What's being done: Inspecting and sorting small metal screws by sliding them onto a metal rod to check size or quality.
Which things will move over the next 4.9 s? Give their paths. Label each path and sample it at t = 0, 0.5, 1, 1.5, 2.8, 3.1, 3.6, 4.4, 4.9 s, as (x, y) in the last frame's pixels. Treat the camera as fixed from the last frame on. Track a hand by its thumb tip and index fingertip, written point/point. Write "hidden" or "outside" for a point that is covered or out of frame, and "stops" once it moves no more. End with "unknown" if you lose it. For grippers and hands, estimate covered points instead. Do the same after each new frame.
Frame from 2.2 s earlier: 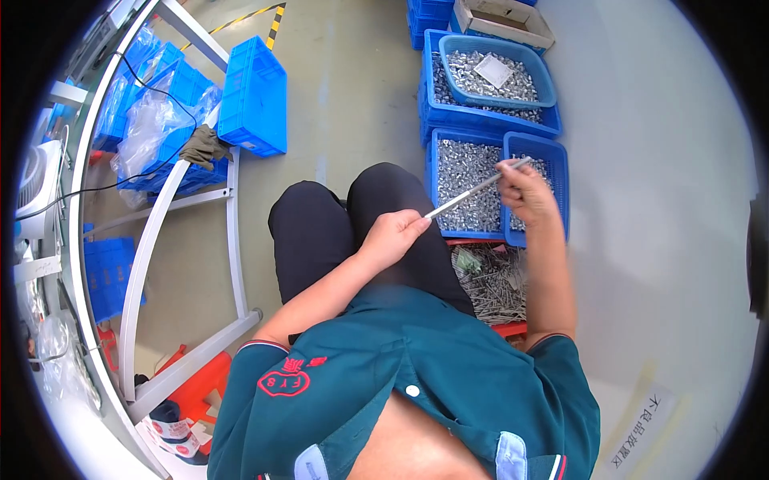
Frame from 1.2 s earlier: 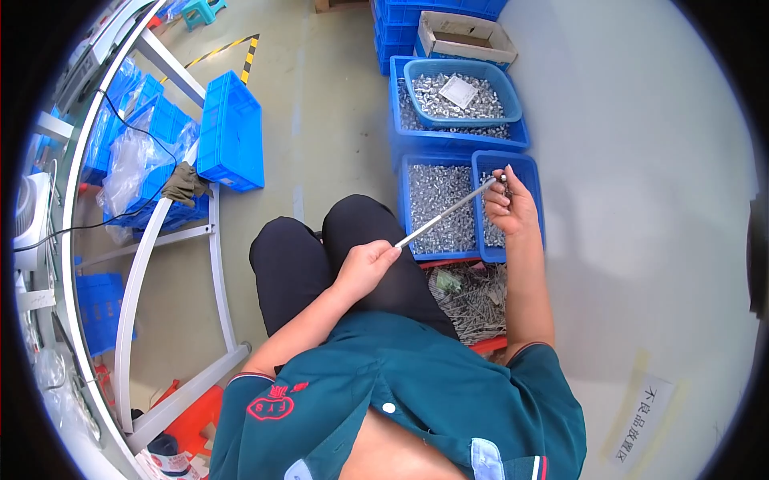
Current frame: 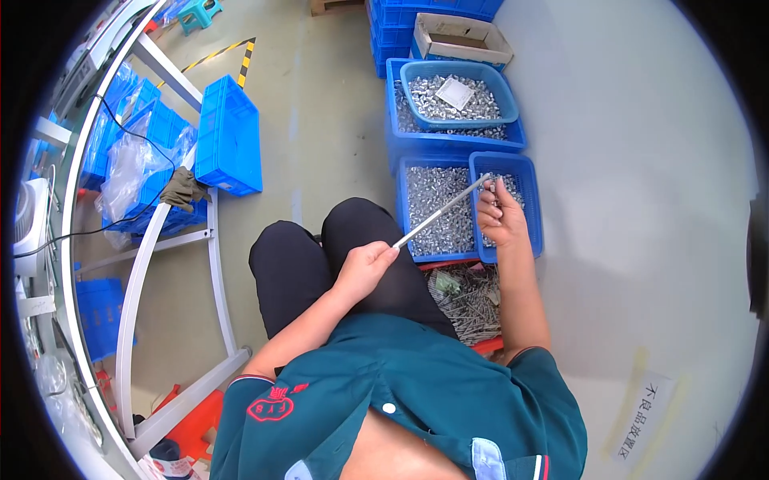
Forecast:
handful of small silver nuts: (493, 199) (502, 196) (451, 232) (468, 218) (494, 197) (500, 191) (495, 195) stops
right hand: (501, 181)/(490, 185) (504, 175)/(495, 177) (444, 213)/(431, 213) (468, 207)/(461, 208) (497, 171)/(480, 169) (504, 169)/(484, 165) (498, 171)/(483, 164) (497, 171)/(482, 170) (499, 176)/(483, 171)

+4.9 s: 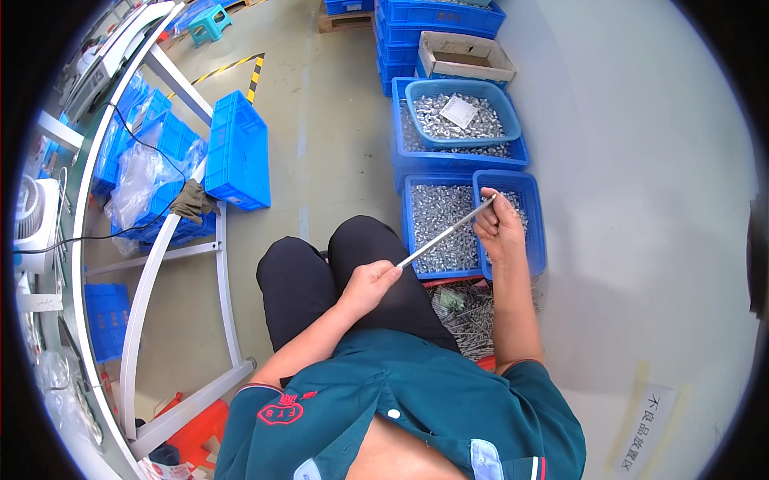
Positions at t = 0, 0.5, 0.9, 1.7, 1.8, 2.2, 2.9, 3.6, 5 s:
handful of small silver nuts: (494, 216) (493, 217) (514, 206) (504, 218) (504, 219) (506, 223) (465, 250) (490, 222) (469, 231)
right hand: (500, 195)/(485, 191) (498, 198)/(485, 192) (523, 189)/(512, 186) (509, 202)/(498, 199) (510, 203)/(499, 200) (511, 204)/(500, 203) (461, 230)/(450, 231) (495, 209)/(483, 209) (473, 220)/(457, 210)

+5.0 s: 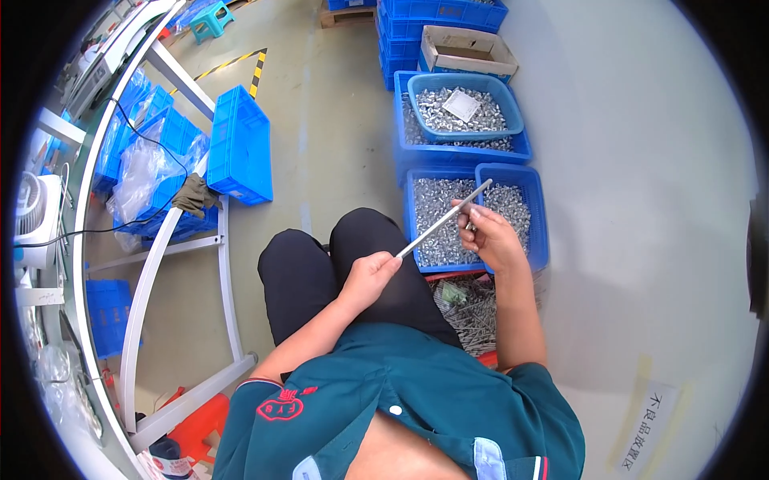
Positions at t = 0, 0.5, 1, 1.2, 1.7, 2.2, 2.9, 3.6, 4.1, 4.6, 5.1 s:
handful of small silver nuts: (471, 223) (501, 207) (505, 207) (507, 207) (498, 212) (489, 220) (506, 211) (497, 224) (512, 200) (483, 222) (493, 204)
right hand: (475, 213)/(459, 202) (508, 196)/(503, 195) (510, 191)/(510, 184) (511, 196)/(511, 184) (491, 202)/(486, 191) (496, 207)/(486, 202) (507, 198)/(502, 194) (496, 205)/(490, 205) (517, 175)/(506, 178) (476, 205)/(467, 195) (504, 188)/(492, 196)

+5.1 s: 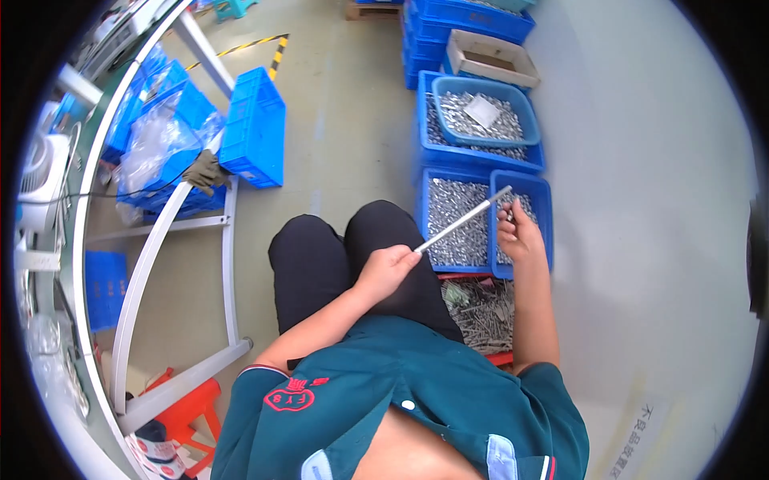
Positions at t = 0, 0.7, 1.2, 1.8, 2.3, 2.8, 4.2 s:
thin metal rod: (460, 221) (466, 233) (465, 234) (464, 232) (464, 230) (469, 235) (461, 230)
handful of small silver nuts: (508, 215) (517, 221) (513, 217) (516, 213) (511, 218) (523, 208) (500, 209)
right hand: (519, 200)/(508, 206) (523, 202)/(520, 201) (518, 200)/(520, 200) (520, 202)/(512, 196) (515, 213)/(509, 204) (532, 200)/(523, 203) (505, 208)/(493, 203)

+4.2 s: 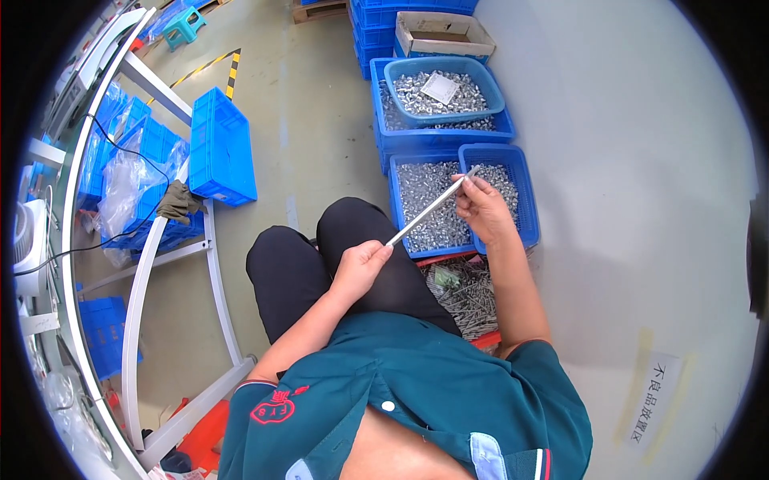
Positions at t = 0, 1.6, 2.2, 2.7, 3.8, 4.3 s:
handful of small silver nuts: (466, 180) (486, 179) stops
right hand: (472, 178)/(458, 175) (493, 171)/(487, 162) (496, 169)/(489, 162) (491, 170)/(488, 161) (492, 172)/(482, 174) (496, 168)/(484, 172)

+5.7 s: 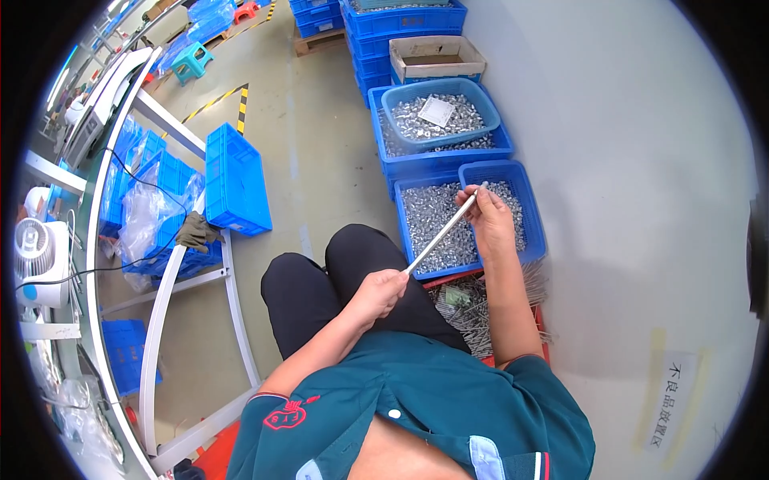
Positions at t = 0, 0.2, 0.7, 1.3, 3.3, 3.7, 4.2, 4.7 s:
thin metal rod: (445, 232) (448, 228) (467, 241) (483, 272) (406, 216) stops
handful of small silver nuts: hidden hidden hidden hidden (450, 236) (454, 226) (462, 214) (454, 217)
left hand: (404, 273)/(398, 293) (410, 269)/(404, 289) (457, 237)/(455, 263) (463, 295)/(457, 307) (377, 265)/(375, 284) stops
right hand: (480, 190)/(467, 191) (483, 222)/(475, 220) (460, 244)/(452, 255) (513, 223)/(503, 230) (454, 222)/(447, 224) (458, 212)/(451, 214) (471, 201)/(458, 197) (456, 200)/(448, 199)

